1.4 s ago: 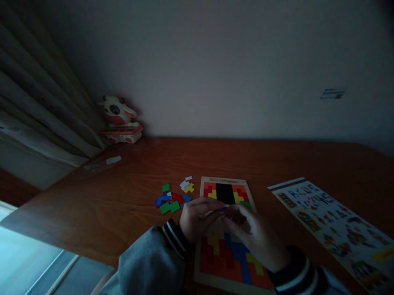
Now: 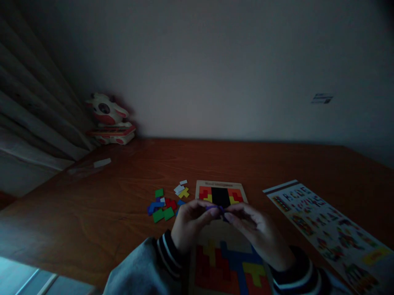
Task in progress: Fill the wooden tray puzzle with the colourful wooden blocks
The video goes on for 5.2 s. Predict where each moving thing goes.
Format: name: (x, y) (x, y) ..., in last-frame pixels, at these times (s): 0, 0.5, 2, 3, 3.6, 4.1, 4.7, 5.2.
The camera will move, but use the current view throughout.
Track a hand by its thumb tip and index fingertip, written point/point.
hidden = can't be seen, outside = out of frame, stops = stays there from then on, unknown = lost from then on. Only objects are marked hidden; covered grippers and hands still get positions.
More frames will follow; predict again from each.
purple wooden block: (214, 209) (214, 203) hidden (219, 214) (223, 207) (232, 203) stops
purple wooden block: (221, 211) (221, 204) (245, 199) (222, 214) (228, 207) (237, 203) stops
red wooden block: (171, 203) (171, 203) (171, 203) (171, 203) (171, 203) (171, 203) (173, 203) (197, 223)
left hand: (216, 210)/(215, 209) (213, 203)/(214, 202) (193, 188)/(190, 190) (218, 222)/(219, 219) (186, 208)/(186, 204) (179, 208)/(182, 203) (174, 206)/(182, 196) (204, 232)/(214, 225)
right hand: (227, 215)/(223, 214) (226, 207)/(219, 201) (246, 201)/(245, 193) (223, 215)/(218, 209) (229, 209)/(227, 206) (240, 204)/(238, 200) stops

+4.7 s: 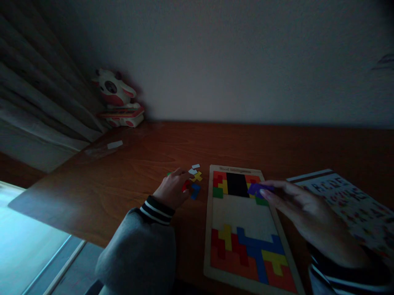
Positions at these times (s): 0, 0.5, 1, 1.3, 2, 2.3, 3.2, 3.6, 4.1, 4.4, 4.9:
purple wooden block: (253, 189) (254, 189) (254, 189) (253, 190) (253, 190) (254, 189) (237, 200) (231, 194) (238, 213) (237, 216) (238, 222)
purple wooden block: (260, 190) (261, 190) (261, 191) (260, 191) (260, 191) (261, 190) (243, 201) (250, 196) (254, 193) stops
red wooden block: (187, 186) (216, 210) (223, 218) (222, 218) (223, 220) (222, 221) stops
left hand: (186, 189)/(195, 179) (220, 217)/(231, 211) (221, 223)/(233, 224) (221, 221)/(231, 223) (235, 232)/(228, 218) (227, 216)/(227, 216) (235, 205)/(236, 201) (228, 196)/(228, 195) (237, 214)/(236, 213) (238, 215)/(233, 213) (239, 221)/(234, 218)
right hand: (263, 191)/(258, 187) (262, 191)/(257, 186) (263, 190)/(258, 186) (262, 191)/(256, 186) (262, 191)/(256, 186) (263, 190)/(257, 185) (244, 203)/(235, 195) (254, 196)/(245, 192) (258, 194)/(250, 189) stops

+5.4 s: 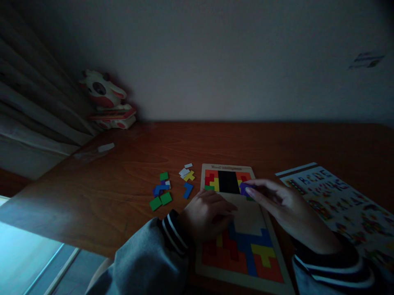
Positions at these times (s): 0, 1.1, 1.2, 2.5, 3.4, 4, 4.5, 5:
purple wooden block: (246, 189) (246, 188) (247, 188) (250, 189) (249, 189) (230, 200) (238, 193) (257, 186)
blue wooden block: (188, 190) (188, 190) (188, 190) (206, 189) (210, 182) (223, 198) (229, 193) (251, 186)
left hand: (232, 217)/(237, 213) (191, 190)/(195, 178) (190, 188)/(195, 178) (207, 192)/(209, 188) (207, 191)/(205, 180) (225, 205)/(226, 195) (162, 190)/(159, 184) (160, 194)/(162, 186)
right hand: (248, 190)/(242, 184) (250, 189)/(244, 184) (250, 189)/(245, 185) (253, 190)/(248, 185) (252, 190)/(246, 186) (233, 202)/(229, 200) (239, 195)/(236, 188) (261, 189)/(257, 182)

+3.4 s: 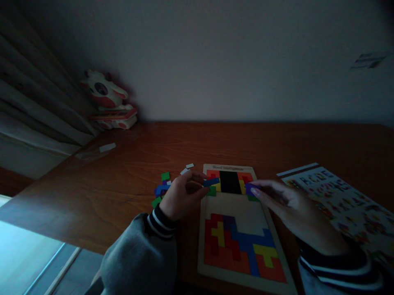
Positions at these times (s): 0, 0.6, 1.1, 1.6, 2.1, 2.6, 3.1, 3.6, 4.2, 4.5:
purple wooden block: (251, 189) (232, 200) (240, 193) (259, 186) (262, 182) (264, 181) (257, 184) (221, 173) (183, 161) (165, 155)
blue wooden block: (212, 182) (225, 198) (232, 193) (253, 186) (258, 182) (261, 181) (255, 183) (218, 175) (182, 167) (166, 164)
blue wooden block: (162, 189) (162, 189) (162, 189) (164, 189) (192, 189) (210, 176) (223, 187) (234, 198) (214, 178) (158, 157)
left hand: (209, 190)/(207, 180) (227, 205)/(227, 195) (164, 190)/(160, 184) (161, 193)/(164, 186) (192, 190)/(192, 188) (211, 181)/(210, 177) (224, 192)/(223, 191) (235, 205)/(237, 199) (218, 184)/(215, 176) (163, 160)/(164, 157)
right hand: (254, 190)/(248, 186) (235, 202)/(230, 199) (241, 195)/(237, 188) (263, 189)/(259, 182) (267, 184)/(263, 178) (269, 184)/(266, 179) (262, 186)/(257, 180) (239, 199)/(232, 192) (245, 193)/(237, 186) (237, 186)/(233, 183)

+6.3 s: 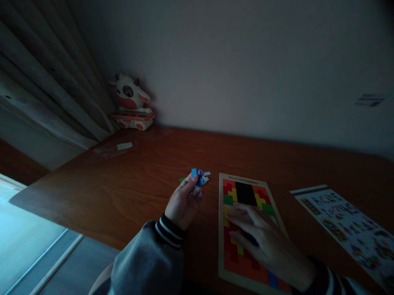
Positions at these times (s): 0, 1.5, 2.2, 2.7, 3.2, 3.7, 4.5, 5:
purple wooden block: (201, 173) hidden (233, 184) (245, 188) (257, 193) (239, 204) (229, 208) (229, 208)
purple wooden block: hidden hidden (233, 191) (239, 193) (246, 194) hidden hidden hidden
blue wooden block: (203, 181) hidden (244, 192) (246, 198) (246, 201) hidden hidden hidden
blue wooden block: (195, 174) (242, 199) (228, 183) (239, 187) (239, 188) (228, 181) (228, 183) (233, 188)
left hand: (197, 177)/(197, 174) (246, 203)/(245, 198) (232, 187)/(227, 184) (243, 192)/(239, 189) (242, 193)/(241, 190) (228, 186)/(225, 180) (230, 188)/(227, 183) (236, 192)/(233, 187)
right hand: (235, 232)/(226, 216) (254, 200)/(246, 202) (253, 198)/(246, 191) (251, 203)/(245, 198) (265, 191)/(255, 189) (242, 207)/(235, 205) (237, 217)/(230, 214) (251, 204)/(240, 197)

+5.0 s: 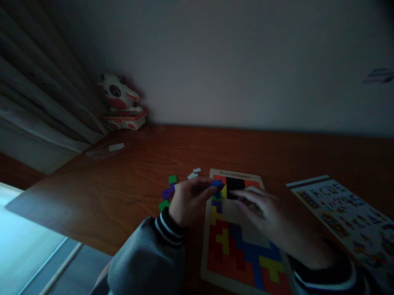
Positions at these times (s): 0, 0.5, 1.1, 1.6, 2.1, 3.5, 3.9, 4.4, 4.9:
purple wooden block: hidden hidden (235, 195) (246, 188) (257, 184) (281, 181) (285, 197) (284, 200) (282, 199)
blue wooden block: hidden hidden hidden (237, 195) (247, 191) (270, 188) (282, 206) stops
blue wooden block: (217, 184) (230, 193) (225, 197) (237, 189) (247, 185) (270, 183) (278, 200) (277, 203) (276, 203)
green square wooden block: (164, 206) (164, 206) (164, 206) (164, 206) (164, 206) (162, 212) (164, 213) (165, 212) (238, 219)
left hand: (218, 189)/(217, 183) (233, 199)/(231, 192) (231, 202)/(226, 187) (185, 191)/(183, 186) (169, 199)/(168, 192) (159, 218)/(153, 214) (160, 216)/(155, 210) (164, 217)/(159, 212) (237, 225)/(246, 220)
right hand: (236, 201)/(226, 193) (236, 195)/(230, 192) (234, 196)/(230, 195) (244, 190)/(242, 188) (255, 188)/(254, 186) (277, 182)/(276, 181) (284, 195)/(279, 199) (281, 198)/(277, 200) (279, 198)/(275, 200)

